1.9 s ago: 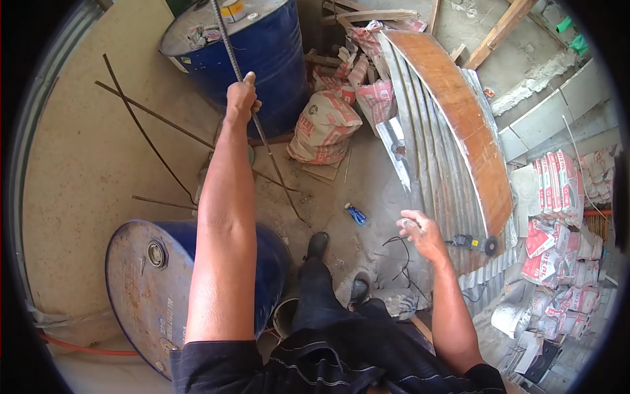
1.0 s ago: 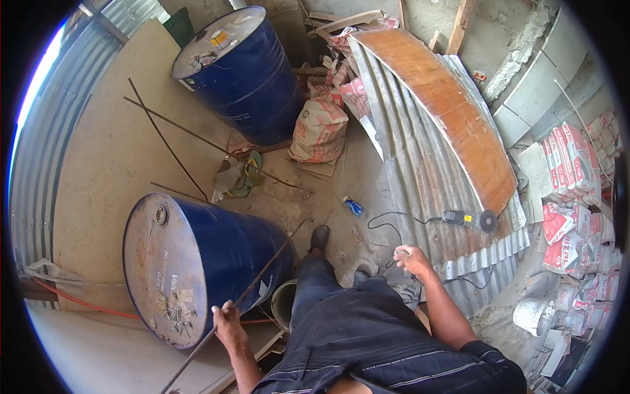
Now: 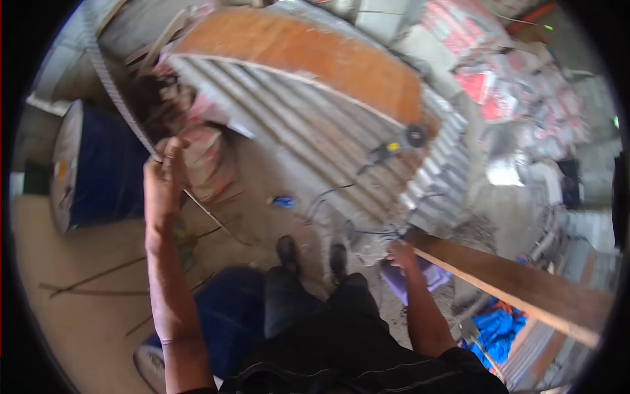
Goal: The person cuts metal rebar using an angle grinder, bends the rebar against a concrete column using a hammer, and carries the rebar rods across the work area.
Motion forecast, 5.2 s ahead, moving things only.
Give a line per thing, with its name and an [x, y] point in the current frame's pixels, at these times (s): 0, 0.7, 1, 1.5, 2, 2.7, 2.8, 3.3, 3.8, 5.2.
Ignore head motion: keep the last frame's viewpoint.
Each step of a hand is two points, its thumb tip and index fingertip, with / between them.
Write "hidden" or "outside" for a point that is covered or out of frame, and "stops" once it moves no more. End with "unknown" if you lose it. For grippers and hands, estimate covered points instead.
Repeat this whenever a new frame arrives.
long ribbed rebar rod with bent tip: [169, 171] [223, 189] [239, 194] [261, 199] [298, 215] [319, 245] [325, 238] [277, 204] [327, 215] [483, 341]
shorter rusty rebar rod with bent tip: [138, 261] [138, 261] [138, 261] [113, 267] [236, 342] [224, 330] [185, 306] [153, 135] [128, 266] [410, 238]
left hand: [178, 138]/[189, 146] [73, 261]/[82, 262] [79, 288]/[89, 286] [75, 270]/[85, 271] [211, 386]/[223, 380] [211, 373]/[223, 362] [164, 349]/[180, 338] [114, 168]/[129, 173] [76, 259]/[77, 252] [510, 367]/[498, 352]
right hand: [390, 245]/[386, 244] [206, 185]/[215, 200] [224, 194]/[236, 207] [247, 200]/[256, 215] [279, 220]/[288, 232] [303, 265]/[313, 269] [304, 258]/[313, 264] [253, 229]/[253, 235] [307, 234]/[304, 235] [449, 337]/[451, 328]

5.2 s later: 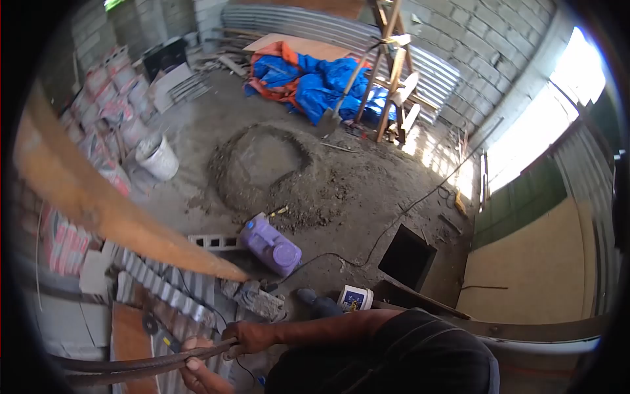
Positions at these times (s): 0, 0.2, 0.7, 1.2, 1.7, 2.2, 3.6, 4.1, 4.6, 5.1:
long ribbed rebar rod with bent tip: [202, 352] [217, 313] [358, 208] [405, 161] [376, 181] [392, 208] [404, 149] [353, 115] [352, 98] [383, 89]
shorter rusty rebar rod with bent tip: [202, 357] [216, 319] [350, 201] [404, 159] [376, 180] [391, 206] [404, 147] [353, 114] [352, 97] [382, 88]
black extension cord with socket strip: [362, 264] [362, 264] [362, 264] [362, 264] [362, 264] [346, 266] [363, 233] [383, 166] [353, 154] [384, 136]
left hand: [179, 363]/[191, 350] [219, 316]/[232, 304] [321, 208]/[312, 198] [294, 274]/[289, 277] [307, 276]/[301, 279] [297, 279]/[292, 274] [358, 210]/[354, 212] [380, 117]/[369, 111] [361, 102]/[358, 108] [390, 91]/[386, 97]
right hand: [231, 357]/[227, 348] [245, 330]/[243, 322] [341, 214]/[339, 228] [408, 147]/[404, 160] [397, 154]/[396, 165] [422, 156]/[421, 165] [391, 144]/[389, 152] [351, 138]/[351, 142] [364, 120]/[363, 126] [414, 99]/[411, 105]

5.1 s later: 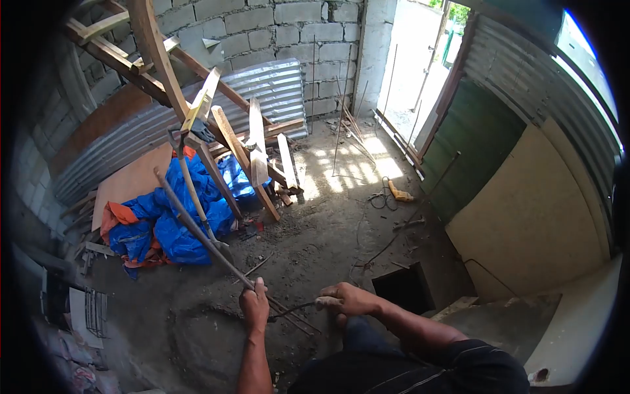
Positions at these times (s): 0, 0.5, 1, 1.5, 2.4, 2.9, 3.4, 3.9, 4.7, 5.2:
long ribbed rebar rod with bent tip: [248, 284] [251, 123] [254, 75] [261, 53] [249, 50] [248, 47] [235, 70] [229, 109] [245, 110] [245, 110]
shorter rusty rebar rod with bent tip: [246, 283] [250, 124] [253, 74] [260, 52] [250, 49] [249, 46] [236, 71] [228, 112] [246, 116] [246, 116]
black extension cord with socket strip: [303, 305] [364, 224] [362, 172] [397, 140] [394, 130] [387, 139] [384, 141] [381, 137] [367, 128] [370, 112]
left hand: [261, 280]/[263, 289] [264, 119]/[262, 131] [262, 70]/[263, 77] [261, 37]/[261, 43] [245, 27]/[243, 28] [241, 24]/[240, 25] [231, 61]/[228, 66] [234, 102]/[235, 109] [378, 80]/[377, 83] [387, 69]/[387, 70]
right hand: [316, 303]/[317, 304] [362, 189]/[364, 199] [360, 115]/[358, 121] [380, 95]/[378, 101] [385, 93]/[382, 98] [380, 103]/[377, 107] [382, 110]/[379, 113] [375, 102]/[374, 106] [388, 109]/[389, 112] [388, 96]/[387, 102]

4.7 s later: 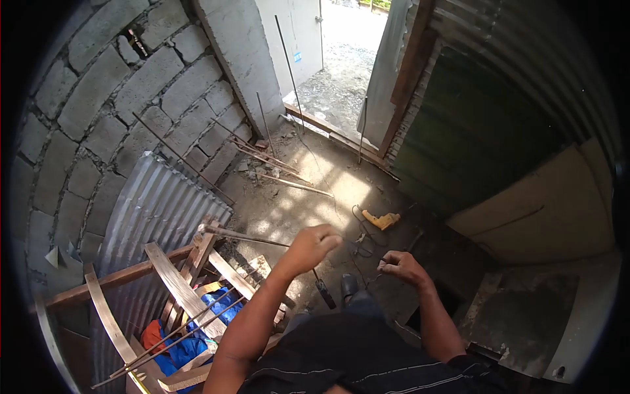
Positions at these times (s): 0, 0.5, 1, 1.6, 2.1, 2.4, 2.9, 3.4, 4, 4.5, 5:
black extension cord with socket strip: [340, 266] [442, 136] [303, 51] [219, 49] [209, 48] [223, 10] [227, 31] [266, 10] [284, 0] [281, 4] outside
left hand: [337, 238]/[336, 237] [328, 156]/[328, 160] [256, 60]/[249, 65] [219, 75]/[217, 75] [199, 72]/[193, 77] [163, 86]/[156, 95] [215, 23]/[211, 30] outside outside/[268, 0] outside [279, 11]/[279, 10]
right hand: [382, 270]/[382, 268] [367, 238]/[367, 241] [339, 124]/[345, 124] [242, 97]/[248, 96] [258, 78]/[263, 75] [303, 77]/[305, 79] [226, 24]/[225, 25] outside outside outside [284, 7]/[280, 8]

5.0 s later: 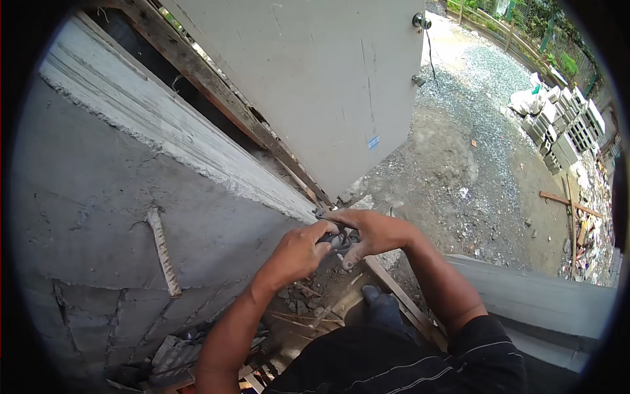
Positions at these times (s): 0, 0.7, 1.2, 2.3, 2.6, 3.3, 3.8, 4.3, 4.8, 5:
black extension cord with socket strip: [337, 239] [251, 151] [259, 156] [260, 178] [268, 241] hidden hidden hidden hidden hidden
left hand: [326, 246]/[330, 227] [232, 245]/[227, 241] [232, 243]/[227, 237] [234, 243]/[227, 237] [229, 252]/[224, 249] outside outside outside outside outside
right hand: [343, 250]/[334, 216] [312, 193]/[317, 192] [297, 172]/[298, 170] [307, 204]/[299, 197] [381, 239]/[382, 237] [343, 331]/[345, 330] [295, 359]/[297, 358] outside outside outside

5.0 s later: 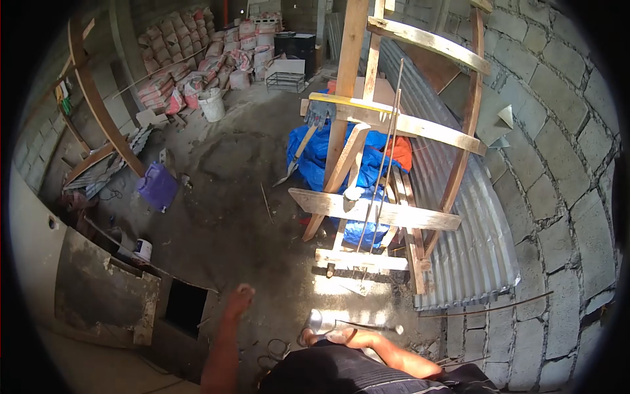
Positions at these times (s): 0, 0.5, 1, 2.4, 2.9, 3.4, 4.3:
shorter rusty rebar rod with bent tip: [380, 169] [380, 169] [380, 169] [385, 163] [335, 241] [288, 308] [306, 352]
left hand: [254, 292]/[252, 289] [387, 238]/[386, 233] [405, 174]/[408, 172] [393, 111]/[395, 105] unknown
right hand: [331, 340]/[327, 339] [398, 368]/[401, 371] [289, 379]/[285, 381] [307, 327]/[306, 330] unknown

